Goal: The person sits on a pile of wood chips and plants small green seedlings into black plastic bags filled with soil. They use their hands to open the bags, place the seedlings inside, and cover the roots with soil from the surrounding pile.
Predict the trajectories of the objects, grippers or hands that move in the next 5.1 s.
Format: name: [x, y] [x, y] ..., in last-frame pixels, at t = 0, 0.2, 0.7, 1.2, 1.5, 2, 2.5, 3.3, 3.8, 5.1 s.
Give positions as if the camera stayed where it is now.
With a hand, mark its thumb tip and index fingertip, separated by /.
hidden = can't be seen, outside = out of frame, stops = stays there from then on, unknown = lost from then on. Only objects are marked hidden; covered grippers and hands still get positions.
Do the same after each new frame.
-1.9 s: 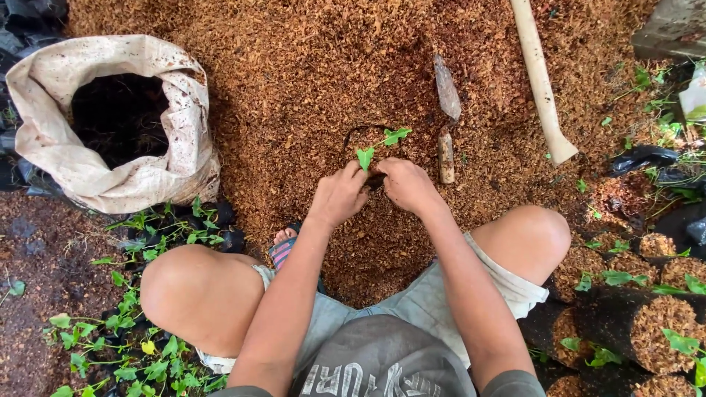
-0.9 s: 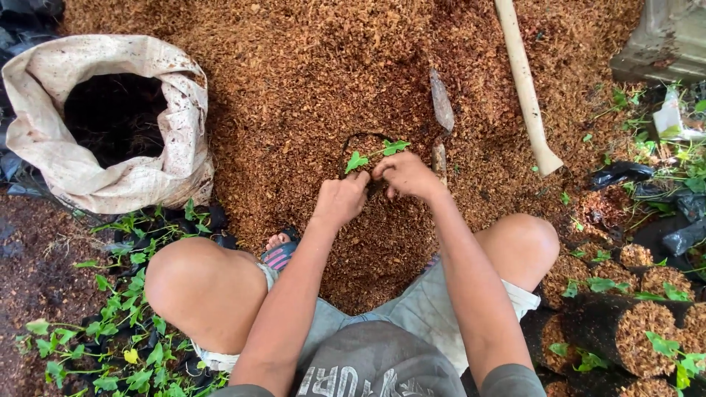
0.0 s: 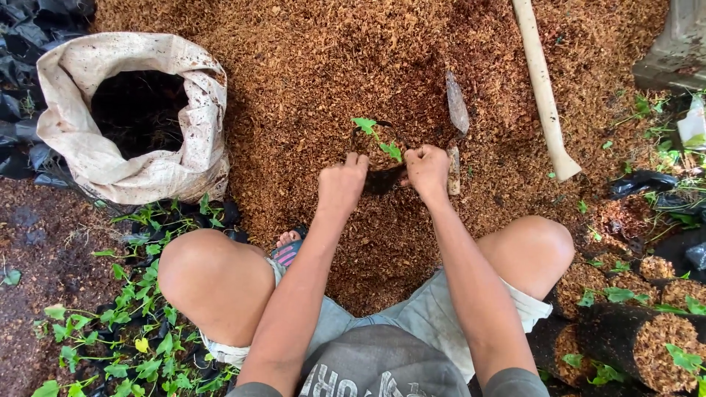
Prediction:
black plastic planting bag with green seedling: [378, 157] [375, 164] [373, 159] [366, 165] stops
left hand: [351, 169]/[358, 164] [348, 174]/[353, 167] [365, 183]/[372, 176] [356, 192]/[359, 182] [363, 183]/[359, 171] [356, 161]/[368, 143] [354, 173]/[352, 164] [359, 172]/[354, 153] [361, 167]/[361, 153] [364, 174]/[363, 161]
right hand: [409, 159]/[405, 171] [401, 171]/[400, 183] [400, 181]/[393, 179] [383, 194]/[379, 191] [398, 166]/[394, 161] [383, 156]/[379, 151] [385, 176]/[383, 169] [388, 221]/[402, 206] [395, 229]/[398, 218] [385, 168]/[382, 155]

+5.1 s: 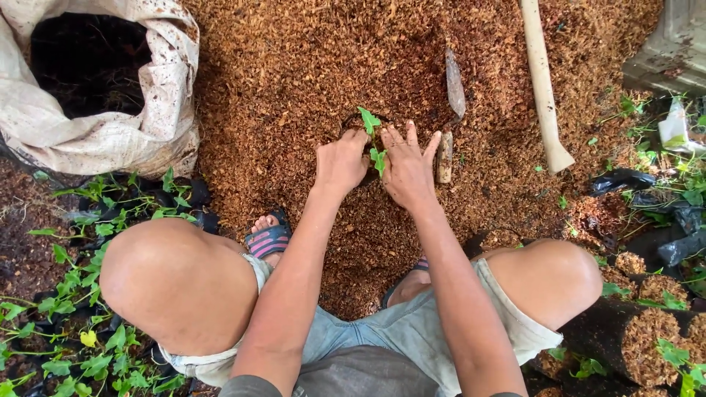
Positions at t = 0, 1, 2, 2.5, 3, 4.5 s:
left hand: [361, 157]/[361, 143] [345, 170]/[340, 166] [341, 138]/[338, 122] [357, 143]/[354, 122] [366, 146]/[362, 140] [370, 147]/[365, 144]
right hand: [387, 152]/[383, 138] [423, 123]/[407, 133] [386, 162]/[377, 163] [393, 185]/[411, 165] [391, 202]/[391, 188] [421, 143]/[424, 134]

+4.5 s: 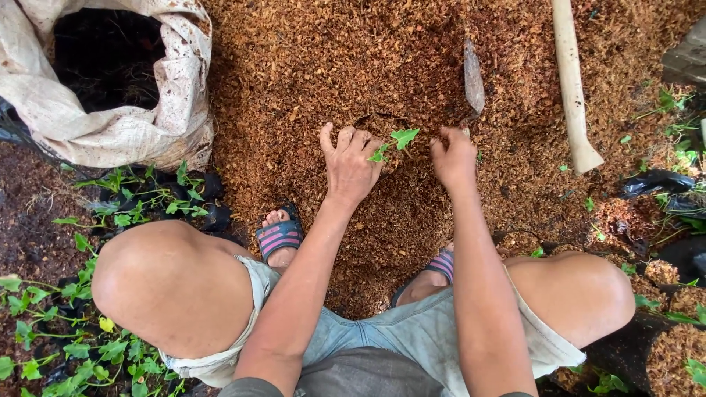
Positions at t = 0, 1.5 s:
left hand: [382, 148]/[377, 146] [375, 144]/[387, 128]
right hand: [436, 145]/[439, 135] [391, 151]/[388, 140]

